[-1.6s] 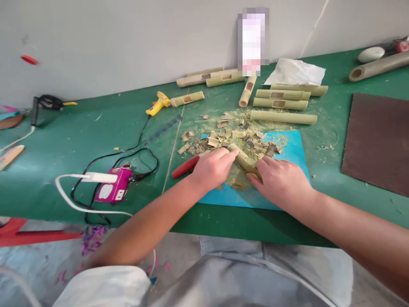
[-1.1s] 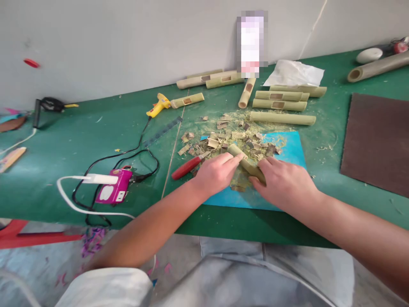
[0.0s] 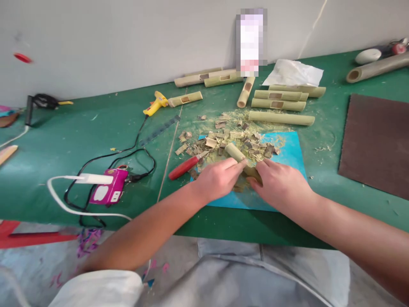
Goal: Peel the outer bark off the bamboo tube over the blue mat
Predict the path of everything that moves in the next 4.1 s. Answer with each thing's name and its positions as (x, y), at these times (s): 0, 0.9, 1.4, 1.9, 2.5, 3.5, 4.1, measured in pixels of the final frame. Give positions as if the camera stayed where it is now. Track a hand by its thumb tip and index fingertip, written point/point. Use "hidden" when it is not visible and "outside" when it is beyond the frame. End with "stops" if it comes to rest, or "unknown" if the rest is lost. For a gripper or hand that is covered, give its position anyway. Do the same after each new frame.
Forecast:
green bamboo tube with notch: (243, 163) (244, 162) (243, 163) (243, 163) (243, 163) (234, 156) (222, 133)
small dark scraper: hidden hidden hidden hidden hidden (208, 137) (186, 127)
left hand: (233, 161)/(240, 154) (231, 157)/(237, 150) (231, 157)/(237, 150) (231, 157)/(237, 150) (231, 157)/(238, 150) (217, 146)/(214, 128) (197, 133)/(191, 118)
right hand: (254, 176)/(260, 176) (254, 177)/(260, 176) (254, 176)/(260, 176) (253, 176)/(259, 176) (254, 176)/(260, 176) (249, 167)/(252, 165) (244, 190)/(248, 178)

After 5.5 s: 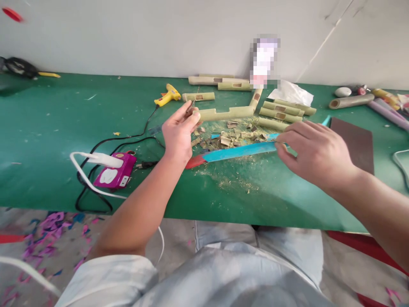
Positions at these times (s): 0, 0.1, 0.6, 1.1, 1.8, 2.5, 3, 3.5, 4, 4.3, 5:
green bamboo tube with notch: (224, 113) (224, 114) (234, 125) (231, 127) (253, 157) (257, 160) (254, 161) stops
blue mat: (261, 145) (261, 144) (260, 165) (259, 165) (253, 165) stops
small dark scraper: (190, 108) (191, 109) (201, 115) (201, 117) (228, 143) (231, 148) (231, 153) hidden hidden hidden hidden
left hand: (200, 112)/(193, 101) (200, 113)/(194, 102) (210, 121)/(203, 107) (212, 123)/(204, 110) (238, 149)/(236, 132) (237, 151)/(243, 141) (239, 152)/(242, 147) (241, 158)/(245, 153) (241, 158)/(245, 153) (241, 158)/(245, 153) (245, 163)/(249, 158)
right hand: (283, 140)/(280, 145) (286, 143)/(281, 145) (283, 193)/(281, 194) (265, 193)/(268, 198) (265, 165)/(265, 155) (265, 169)/(269, 167) (263, 172)/(268, 172) (262, 173)/(269, 174) (261, 174)/(269, 175) stops

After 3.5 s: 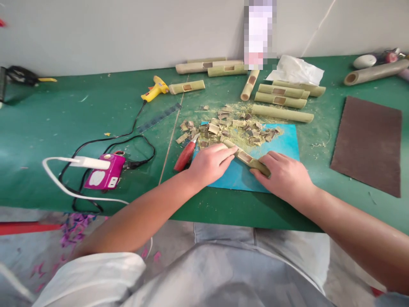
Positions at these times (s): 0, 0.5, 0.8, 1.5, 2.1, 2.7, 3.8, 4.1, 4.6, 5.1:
left hand: (230, 153)/(235, 148) (229, 154)/(235, 147) (229, 154)/(235, 148) (233, 159)/(240, 152) (224, 148)/(228, 144) (223, 146)/(228, 140) (228, 150)/(232, 147) (228, 149)/(232, 144) (232, 157)/(237, 151) (228, 148)/(232, 143)
right hand: (255, 169)/(263, 170) (254, 170)/(264, 171) (253, 171)/(264, 172) (252, 171)/(263, 172) (252, 170)/(255, 166) (255, 169)/(260, 169) (255, 171)/(261, 170) (256, 169)/(258, 169) (254, 172)/(257, 170) (261, 163)/(261, 160)

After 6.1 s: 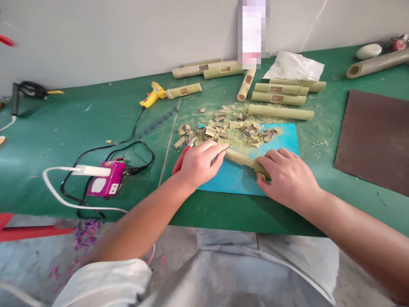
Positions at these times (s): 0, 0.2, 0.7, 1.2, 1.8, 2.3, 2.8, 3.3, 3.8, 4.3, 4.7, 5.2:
green bamboo tube with notch: (245, 160) (249, 158) (312, 95) (310, 100) (314, 100) (311, 103) (312, 104) (315, 102) (253, 153) (245, 163) (242, 160) (241, 161)
small dark scraper: (219, 154) (216, 153) (212, 149) (210, 149) (210, 150) (210, 149) (211, 149) (207, 150) (201, 144) (217, 156) hidden hidden
left hand: (223, 152)/(228, 147) (220, 151)/(226, 145) (215, 147)/(223, 142) (214, 147)/(221, 142) (214, 146)/(221, 143) (214, 147)/(221, 142) (214, 146)/(220, 143) (214, 146)/(220, 142) (208, 141)/(213, 136) (223, 152)/(228, 148) (219, 152)/(223, 146) (228, 160)/(232, 155)
right hand: (261, 172)/(261, 168) (262, 167)/(262, 164) (298, 122)/(301, 114) (294, 125)/(299, 119) (295, 126)/(301, 121) (295, 126)/(301, 123) (294, 127)/(300, 125) (294, 130)/(303, 131) (269, 161)/(266, 155) (253, 172)/(256, 166) (252, 173)/(257, 173) (251, 174)/(256, 173)

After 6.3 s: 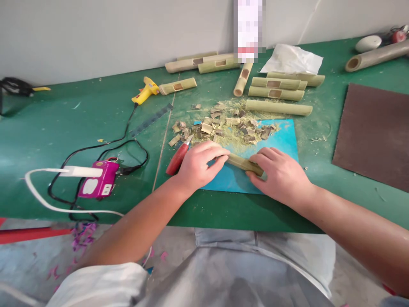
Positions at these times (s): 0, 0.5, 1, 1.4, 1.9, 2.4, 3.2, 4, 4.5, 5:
green bamboo tube with notch: (238, 162) (236, 163) (236, 164) (239, 164) (242, 164) (243, 164) (245, 161) (249, 155) stops
small dark scraper: (218, 159) (217, 158) (219, 158) (221, 156) (237, 159) (233, 154) (235, 156) stops
left hand: (225, 155)/(231, 155) (231, 158)/(229, 162) (231, 162)/(230, 163) (236, 162)/(232, 163) (248, 164)/(244, 167) (245, 164)/(240, 162) (247, 164)/(249, 160) (248, 161)/(253, 155) (251, 161)/(251, 159) (253, 160)/(252, 158)
right hand: (250, 170)/(251, 167) (252, 170)/(248, 164) (251, 170)/(248, 165) (249, 171)/(248, 166) (250, 171)/(251, 168) (251, 171)/(251, 166) (256, 167)/(256, 163) (261, 161)/(253, 151) stops

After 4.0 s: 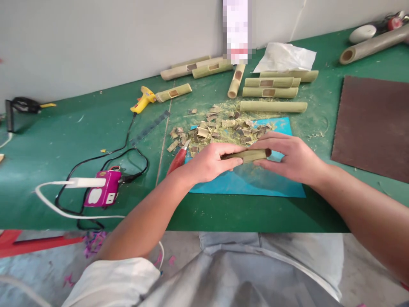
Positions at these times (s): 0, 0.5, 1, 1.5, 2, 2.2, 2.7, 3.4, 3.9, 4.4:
green bamboo tube with notch: (245, 156) (245, 158) (245, 157) (243, 153) (245, 154) (245, 156) (245, 163) (245, 164) (243, 155) (246, 152)
small dark scraper: (231, 154) (232, 156) (233, 157) (233, 154) (233, 151) (233, 150) (243, 157) (246, 156) (237, 152) (228, 147)
left hand: (244, 162)/(249, 156) (246, 163)/(247, 160) (249, 162)/(248, 159) (233, 144)/(231, 145) (240, 153)/(246, 154) (238, 152)/(245, 142) (243, 158)/(251, 147) (242, 154)/(241, 159) (226, 145)/(229, 138) (234, 146)/(240, 143)
right hand: (257, 162)/(248, 152) (256, 165)/(247, 156) (257, 164)/(247, 154) (257, 155)/(253, 146) (259, 158)/(255, 149) (259, 159)/(254, 152) (249, 163)/(252, 161) (253, 161)/(250, 161) (257, 161)/(256, 159) (252, 162)/(258, 159)

